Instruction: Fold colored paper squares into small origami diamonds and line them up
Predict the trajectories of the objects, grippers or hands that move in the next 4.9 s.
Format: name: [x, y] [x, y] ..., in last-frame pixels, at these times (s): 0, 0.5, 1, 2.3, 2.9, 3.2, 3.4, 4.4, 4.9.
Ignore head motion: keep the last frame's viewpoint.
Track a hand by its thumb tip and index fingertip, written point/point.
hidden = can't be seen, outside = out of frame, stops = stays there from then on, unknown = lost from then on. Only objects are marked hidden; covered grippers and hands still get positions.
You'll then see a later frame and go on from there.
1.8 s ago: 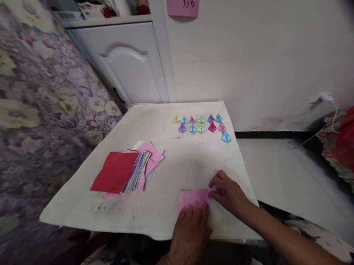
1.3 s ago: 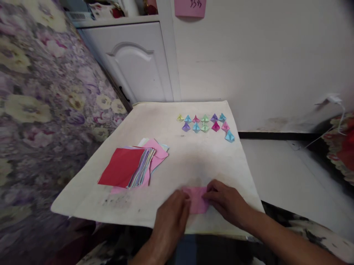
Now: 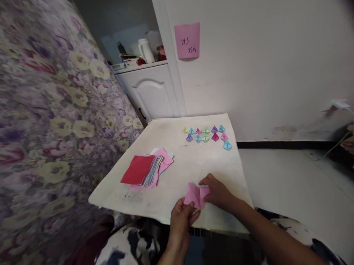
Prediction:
pink origami paper: [197, 196] [195, 192] [199, 182] [194, 189] [193, 186] [193, 185] [192, 186] [190, 184] [184, 182]
left hand: [196, 201]/[191, 201] [194, 198]/[189, 200] [192, 181]/[192, 177] [189, 182]/[190, 185] [196, 188]/[197, 186] [197, 189]/[197, 186] [196, 189]/[197, 188] [194, 188]/[195, 184] [189, 185]/[189, 184]
right hand: [207, 198]/[200, 186] [206, 199]/[206, 194] [203, 194]/[202, 190] [199, 191]/[201, 189] [197, 188]/[200, 189] [199, 187]/[202, 186] [200, 183]/[200, 182] [200, 185]/[193, 185] [198, 182]/[192, 182]

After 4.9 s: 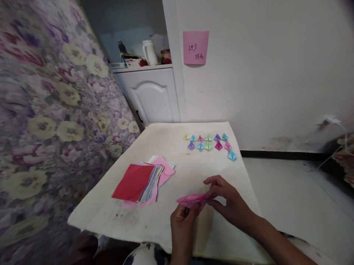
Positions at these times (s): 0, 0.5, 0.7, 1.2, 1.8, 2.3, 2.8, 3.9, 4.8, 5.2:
pink origami paper: [194, 200] [196, 200] [198, 200] [200, 203] [205, 214] [201, 215] [201, 214] [196, 216] [199, 211] [201, 211]
left hand: [200, 204]/[199, 203] [203, 206]/[200, 204] [206, 207]/[203, 202] [206, 210]/[208, 206] [204, 208]/[203, 218] [200, 212]/[196, 219] [205, 215]/[202, 219] [203, 212]/[204, 207] [194, 210]/[199, 210] [193, 209]/[195, 199]
right hand: [211, 201]/[206, 202] [209, 202]/[204, 200] [209, 204]/[205, 203] [211, 203]/[207, 205] [207, 211]/[205, 217] [208, 212]/[207, 220] [209, 212]/[207, 220] [203, 206]/[204, 206] [203, 209]/[199, 207] [205, 207]/[202, 206]

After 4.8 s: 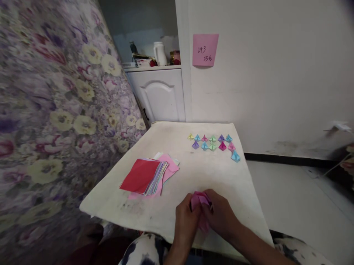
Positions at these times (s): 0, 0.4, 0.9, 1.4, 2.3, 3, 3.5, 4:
pink origami paper: [201, 205] [203, 206] [203, 207] [201, 207] [200, 194] [202, 199] [199, 196] [197, 198]
left hand: [197, 204]/[202, 204] [196, 203]/[198, 194] [196, 206]/[204, 199] [196, 207]/[201, 198] [191, 195]/[198, 193] [198, 196]/[200, 204] [193, 193]/[195, 201] [196, 194]/[197, 199]
right hand: [205, 204]/[202, 201] [208, 202]/[204, 201] [207, 204]/[204, 203] [213, 205]/[203, 202] [208, 209]/[205, 196] [207, 193]/[210, 196] [199, 207]/[199, 206] [200, 204]/[200, 203]

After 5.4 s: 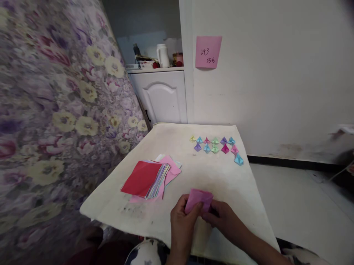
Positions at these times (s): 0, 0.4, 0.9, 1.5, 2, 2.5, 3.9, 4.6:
left hand: [202, 203]/[199, 200] [208, 205]/[205, 202] [209, 206]/[207, 203] [208, 205]/[207, 201] [210, 206]/[208, 201] [211, 208]/[210, 204] [201, 202]/[204, 209] [204, 203]/[201, 196]
right hand: [203, 216]/[206, 218] [208, 208]/[207, 200] [213, 200]/[214, 200] [216, 201]/[214, 198] [216, 203]/[214, 200] [216, 201]/[215, 200] [216, 209]/[204, 209] [219, 199]/[214, 191]

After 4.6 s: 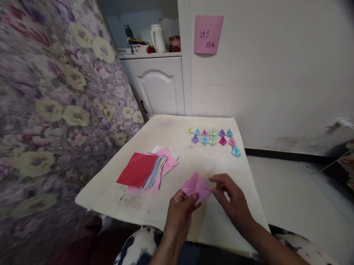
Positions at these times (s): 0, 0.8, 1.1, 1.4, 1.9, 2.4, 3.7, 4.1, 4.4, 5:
pink origami paper: [196, 188] [201, 191] [198, 191] [196, 190] [195, 190] [196, 190] [205, 198] [208, 199] [208, 200] [206, 203]
left hand: [199, 194]/[196, 187] [199, 191]/[201, 201] [202, 196]/[202, 194] [200, 194]/[199, 194] [199, 193]/[199, 191] [198, 192]/[199, 193] [207, 203]/[207, 202] [209, 202]/[211, 194] [209, 202]/[208, 194] [206, 202]/[202, 198]
right hand: [214, 190]/[210, 182] [204, 193]/[211, 195] [205, 195]/[209, 195] [208, 193]/[211, 193] [210, 193]/[207, 188] [212, 194]/[213, 192] [205, 193]/[205, 197] [207, 190]/[208, 194] [207, 192]/[207, 197] [205, 191]/[207, 194]

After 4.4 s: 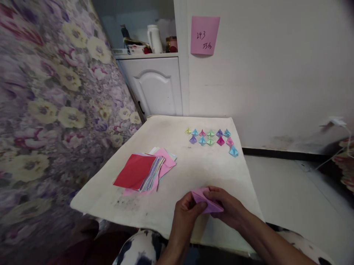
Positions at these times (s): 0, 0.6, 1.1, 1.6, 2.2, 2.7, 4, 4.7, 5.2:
pink origami paper: [207, 201] [204, 204] [201, 200] [201, 199] [201, 197] [200, 198] [196, 197] [201, 192] [203, 197]
left hand: [207, 203]/[206, 194] [205, 203]/[200, 199] [198, 195]/[198, 199] [193, 191]/[196, 204] [201, 195]/[203, 198] [203, 197]/[203, 199] [201, 198]/[203, 194] [199, 197]/[203, 187] [198, 196]/[205, 191]
right hand: [205, 193]/[206, 197] [203, 192]/[205, 194] [202, 200]/[208, 202] [202, 198]/[209, 199] [202, 196]/[208, 198] [204, 196]/[206, 199] [207, 197]/[205, 196] [207, 199]/[199, 195] [210, 201]/[200, 202]

